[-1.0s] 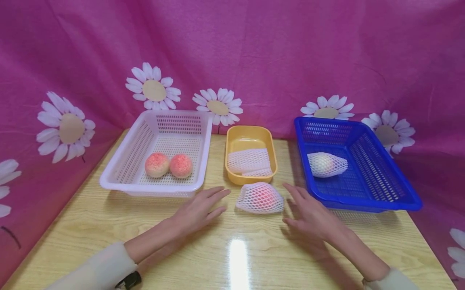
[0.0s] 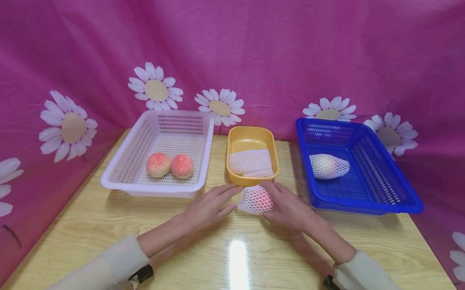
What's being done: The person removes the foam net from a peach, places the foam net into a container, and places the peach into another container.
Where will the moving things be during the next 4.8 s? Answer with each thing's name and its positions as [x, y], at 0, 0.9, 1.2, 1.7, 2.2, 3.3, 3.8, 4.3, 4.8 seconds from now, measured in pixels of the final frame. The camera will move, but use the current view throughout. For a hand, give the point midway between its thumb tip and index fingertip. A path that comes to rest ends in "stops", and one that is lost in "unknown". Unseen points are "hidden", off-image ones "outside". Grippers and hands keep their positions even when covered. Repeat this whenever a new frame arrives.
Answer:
pink peach: [263, 199] [267, 193] [269, 187] [271, 184] [266, 181] [253, 174] [238, 169] [225, 167] [215, 165]
white foam net: [259, 200] [262, 193] [264, 188] [267, 184] [265, 183] [259, 176] [262, 169] [257, 147] [251, 137]
left hand: [242, 194] [246, 184] [248, 181] [255, 182] [259, 181] [246, 177] [243, 171] [228, 170] [218, 166]
right hand: [262, 197] [268, 191] [270, 185] [271, 181] [269, 179] [266, 174] [272, 163] [271, 144] [266, 135]

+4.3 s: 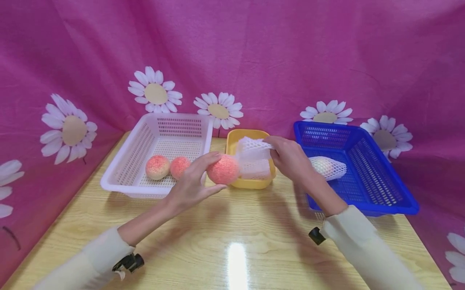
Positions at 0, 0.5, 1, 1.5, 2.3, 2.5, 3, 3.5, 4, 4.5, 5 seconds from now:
pink peach: [223, 169] [214, 167] [209, 164] [204, 161] [193, 153] [189, 150] [183, 144] [177, 143] [174, 143] stops
white foam net: [255, 149] [249, 139] [247, 151] [252, 156] [252, 153] stops
left hand: [226, 172] [217, 168] [213, 166] [207, 163] [198, 155] [194, 152] [189, 146] [184, 143] [181, 143] stops
right hand: [269, 146] [264, 138] [255, 155] [251, 158] [251, 159] [249, 157] [246, 150] [228, 154] [210, 165] [200, 173] [195, 180]

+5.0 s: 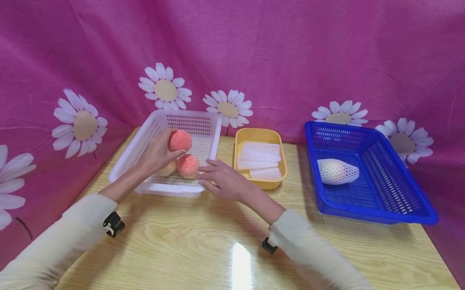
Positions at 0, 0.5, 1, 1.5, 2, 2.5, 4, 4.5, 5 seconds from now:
pink peach: [180, 142] [181, 141] [183, 139] [188, 142] [189, 146] [192, 147] stops
left hand: [187, 142] [188, 141] [189, 140] [195, 143] [196, 145] [196, 146] [196, 138] [202, 139] [212, 141]
right hand: [202, 178] [202, 180] [202, 182] [202, 183] [202, 183] [202, 183] [202, 181] [210, 165] [227, 155]

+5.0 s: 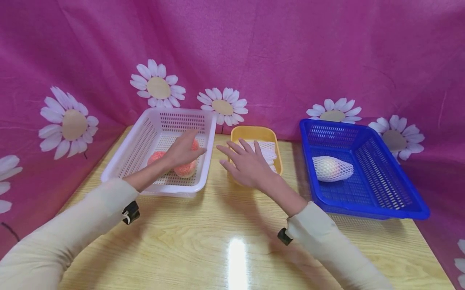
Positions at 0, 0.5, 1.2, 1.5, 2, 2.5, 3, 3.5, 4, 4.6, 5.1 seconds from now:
left hand: [207, 139] [224, 147] [241, 144] [248, 146] [262, 154] [274, 162] [285, 166] [300, 173] [312, 180] [322, 187] [330, 191]
right hand: [222, 153] [241, 153] [261, 154] [270, 157] [284, 157] [299, 157] [311, 158] [317, 166] [321, 169] [326, 169] [327, 172]

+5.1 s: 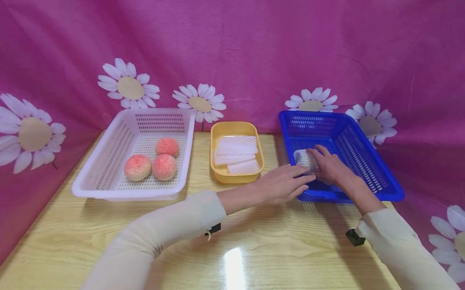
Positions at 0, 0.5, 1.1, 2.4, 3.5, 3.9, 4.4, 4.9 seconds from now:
pale peach in foam net: [309, 160] [309, 161] [309, 164] [313, 155] [307, 146] [298, 144] [284, 147] [272, 153]
right hand: [308, 162] [308, 160] [308, 163] [314, 156] [309, 147] [300, 145] [285, 147] [275, 152]

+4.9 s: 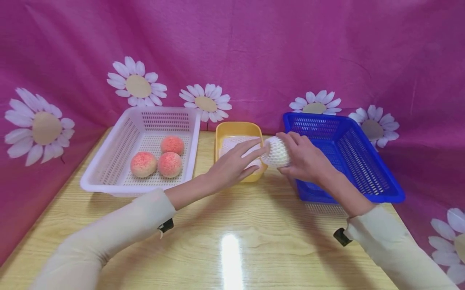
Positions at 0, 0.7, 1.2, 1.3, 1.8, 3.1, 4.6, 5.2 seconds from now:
pale peach in foam net: [278, 152] [265, 163] [260, 174] [259, 175] [256, 184] [247, 198] [246, 192] [248, 192]
left hand: [265, 158] [251, 167] [246, 174] [246, 176] [242, 183] [236, 195] [233, 194] [229, 193]
right hand: [279, 152] [266, 163] [262, 173] [261, 174] [258, 183] [248, 196] [250, 191] [256, 190]

